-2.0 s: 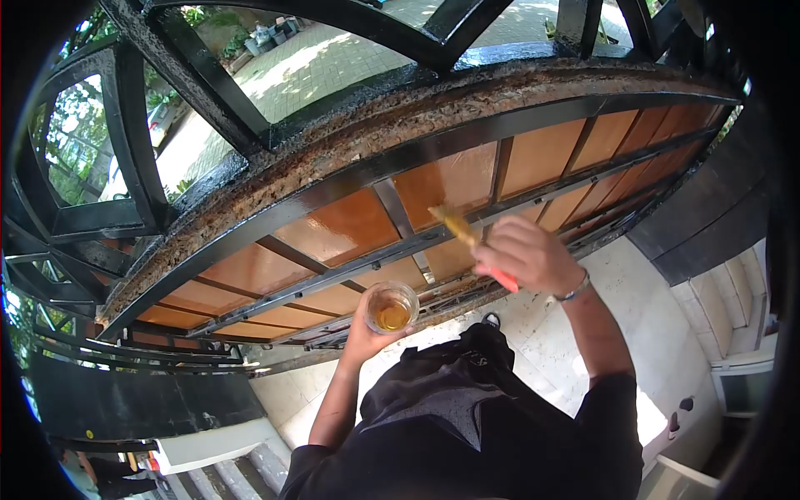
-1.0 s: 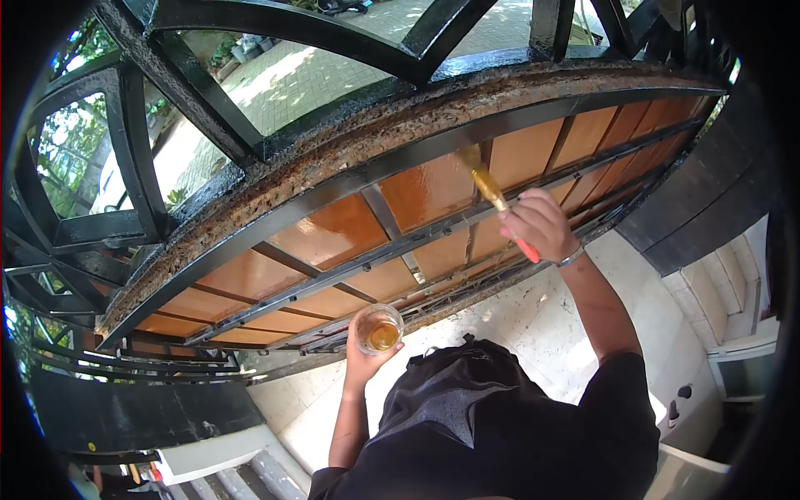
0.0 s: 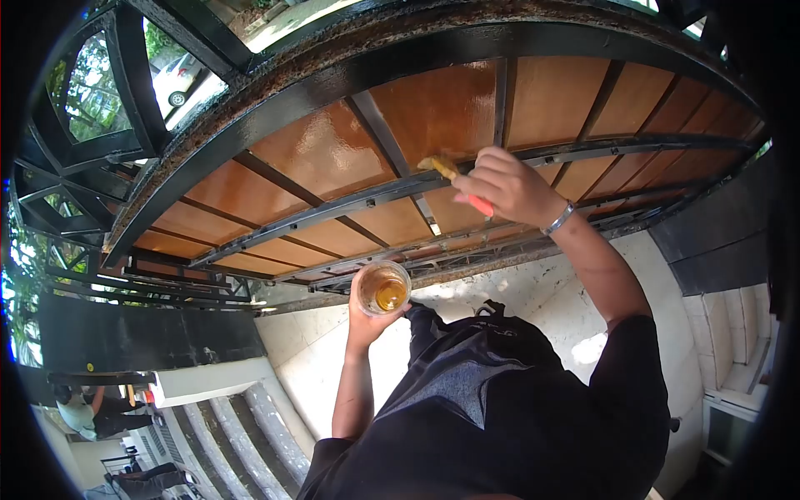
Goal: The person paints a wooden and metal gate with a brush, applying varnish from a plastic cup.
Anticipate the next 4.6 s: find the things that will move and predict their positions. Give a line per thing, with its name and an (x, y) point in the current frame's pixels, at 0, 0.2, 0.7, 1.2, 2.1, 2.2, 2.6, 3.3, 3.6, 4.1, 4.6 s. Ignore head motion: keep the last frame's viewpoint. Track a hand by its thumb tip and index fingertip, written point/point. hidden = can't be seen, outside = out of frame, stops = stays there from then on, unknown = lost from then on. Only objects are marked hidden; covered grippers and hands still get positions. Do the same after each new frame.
paintbrush with red-tipped handle: (459, 182) (472, 176) (501, 158) (446, 198) (497, 153) (518, 153) (520, 169) (467, 164) (446, 179) (461, 188) (507, 150)
clear plastic cup of varnish: (384, 289) (380, 288) (380, 288) (379, 296) (378, 310) (373, 311) (372, 311) (371, 311) (372, 307) (375, 300) (387, 295)
right hand: (466, 202)/(461, 184) (474, 203)/(475, 182) (509, 182)/(507, 162) (452, 214)/(452, 197) (502, 172)/(502, 152) (514, 176)/(517, 157) (529, 188)/(528, 169) (474, 179)/(472, 162) (452, 191)/(449, 174) (468, 208)/(465, 190) (510, 180)/(514, 160)

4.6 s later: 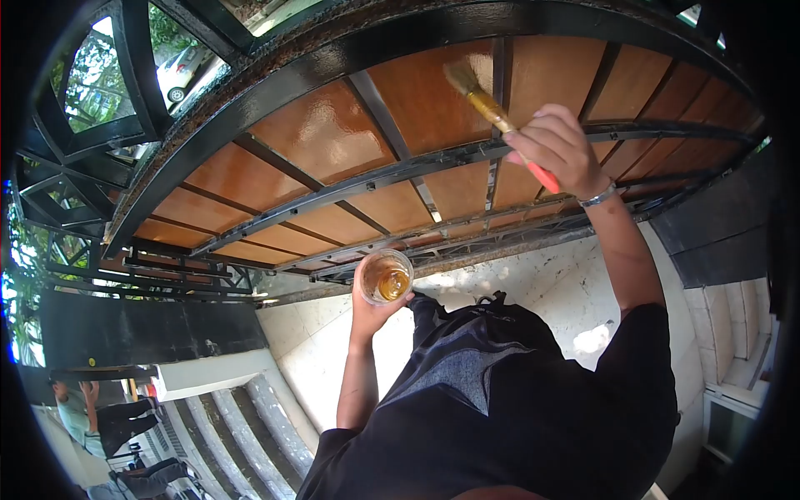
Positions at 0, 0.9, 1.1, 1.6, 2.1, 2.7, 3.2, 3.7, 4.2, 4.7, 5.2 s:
paintbrush with red-tipped handle: (505, 127) (466, 163) (515, 157) (544, 139) (547, 129) (549, 108) (548, 102) (569, 107) (437, 166) (501, 150) (442, 182)
clear plastic cup of varnish: (388, 278) (410, 290) (401, 297) (389, 300) (387, 297) (393, 304) (392, 315) (402, 303) (386, 294) (331, 266) (300, 251)
left hand: (412, 296)/(377, 253) (432, 312)/(399, 265) (423, 317)/(385, 274) (414, 317)/(379, 277) (414, 314)/(380, 275) (421, 320)/(386, 280) (416, 331)/(380, 289) (428, 322)/(392, 279) (413, 314)/(378, 269) (349, 291)/(326, 242) (310, 276)/(302, 228)
right hand: (509, 157)/(512, 137) (480, 175)/(474, 163) (529, 167)/(528, 156) (546, 140)/(547, 131) (558, 136)/(555, 124) (553, 126)/(556, 111) (544, 116)/(553, 102) (550, 122)/(573, 102) (436, 198)/(439, 172) (511, 182)/(506, 160) (456, 205)/(441, 190)

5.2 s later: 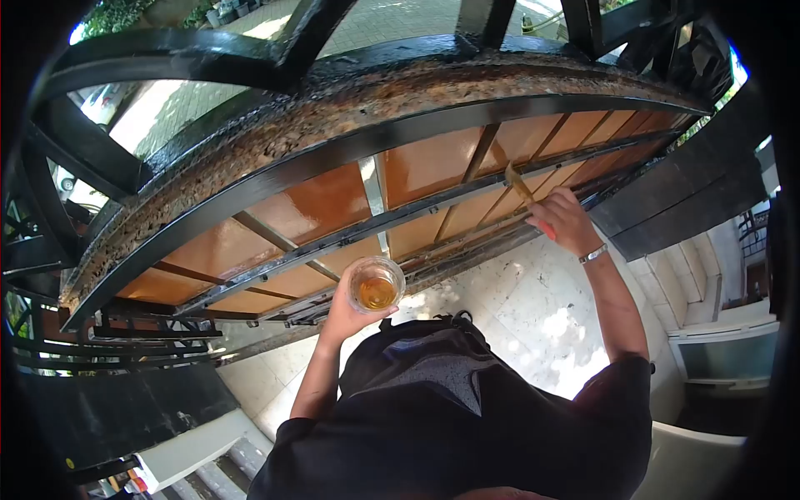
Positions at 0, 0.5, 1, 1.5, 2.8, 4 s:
paintbrush with red-tipped handle: (530, 201) (539, 148) (483, 187) (480, 199) (419, 221) (383, 328)
clear plastic cup of varnish: (375, 285) (352, 293) (349, 302) (347, 311) (355, 321) (347, 310)
left hand: (397, 310)/(371, 259) (372, 316)/(349, 268) unknown
right hand: (538, 219)/(537, 208) (521, 147)/(526, 140) (478, 187)/(481, 182) (482, 198)/(483, 194) (425, 250)/(425, 236) (393, 341)/(391, 326)

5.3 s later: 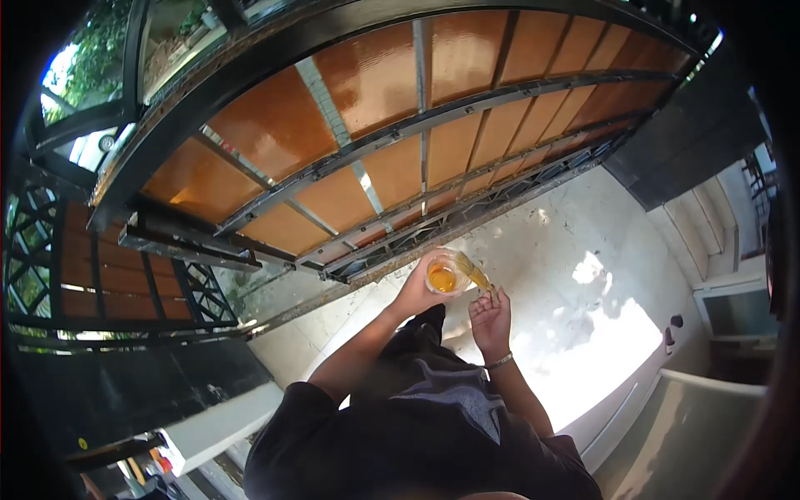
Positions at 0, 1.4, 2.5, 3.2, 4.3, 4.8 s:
paintbrush with red-tipped handle: (480, 280) (612, 58) (602, 59) (632, 53) (627, 67) (631, 58)
clear plastic cup of varnish: (444, 274) (515, 141) (552, 178) (572, 285) (581, 284) (578, 294)
left hand: (457, 296)/(446, 252) (531, 162)/(508, 123) (569, 188)/(537, 162) (587, 280)/(556, 278) (595, 276)/(566, 275) (591, 285)/(564, 287)
right hand: (502, 289)/(493, 289) (620, 61)/(615, 62) (605, 76)/(605, 63) (632, 62)/(635, 57) (625, 75)/(629, 68) (629, 66)/(634, 61)

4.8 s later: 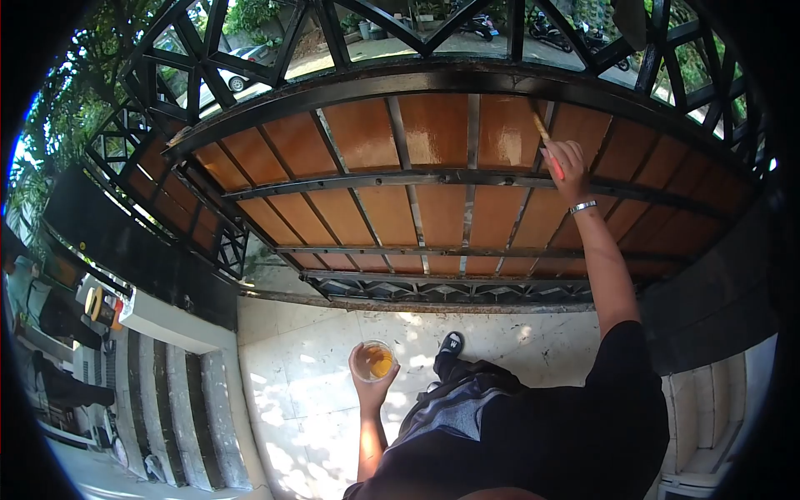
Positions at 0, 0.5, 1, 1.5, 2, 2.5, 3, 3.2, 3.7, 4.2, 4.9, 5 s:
paintbrush with red-tipped handle: (546, 139) (542, 136) (451, 302) (427, 328) (460, 290) (484, 239) (495, 209) (505, 200) (562, 132) (546, 160) (549, 160) (563, 142)
clear plastic cup of varnish: (374, 362) (388, 358) (397, 333) (407, 333) (433, 286) (451, 239) (456, 214) (467, 205) (467, 208) (450, 227) (456, 224) (456, 225)
left hand: (398, 367)/(361, 345) (410, 366)/(375, 341) (413, 345)/(382, 315) (421, 346)/(394, 314) (442, 302)/(415, 268) (461, 257)/(436, 223) (469, 228)/(441, 199) (485, 217)/(459, 190) (487, 221)/(459, 195) (471, 236)/(442, 216) (473, 236)/(450, 211) (476, 235)/(451, 213)
right hand: (544, 150)/(548, 141) (542, 151)/(544, 138) (460, 307)/(457, 297) (433, 335)/(431, 324) (466, 295)/(462, 286) (493, 243)/(489, 236) (513, 202)/(501, 204) (527, 191)/(517, 193) (566, 143)/(566, 130) (551, 173)/(549, 159) (553, 175)/(552, 159) (561, 158)/(561, 143)

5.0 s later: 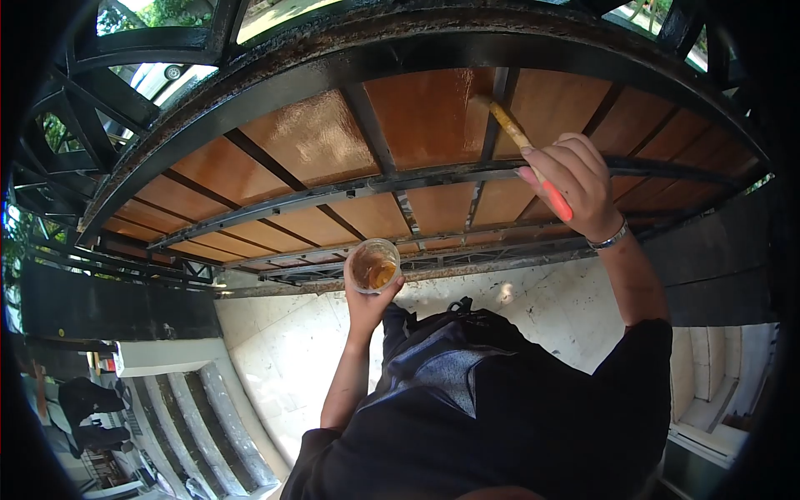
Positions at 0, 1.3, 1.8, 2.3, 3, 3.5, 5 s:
paintbrush with red-tipped handle: (526, 147) (522, 152) (516, 153) (534, 138) (479, 157) (438, 171) (447, 173)
clear plastic cup of varnish: (374, 266) (380, 268) (383, 265) (381, 276) (375, 265) (353, 271) (352, 270)
left hand: (402, 278)/(366, 247) (408, 280)/(372, 248) (411, 279)/(377, 245) (409, 290)/(372, 255) (403, 278)/(367, 243) (381, 281)/(343, 252) (382, 279)/(344, 249)
right hand: (522, 176)/(523, 154) (515, 179)/(518, 162) (516, 181)/(518, 161) (520, 152)/(526, 136) (474, 190)/(483, 170) (441, 196)/(440, 176) (451, 194)/(451, 177)

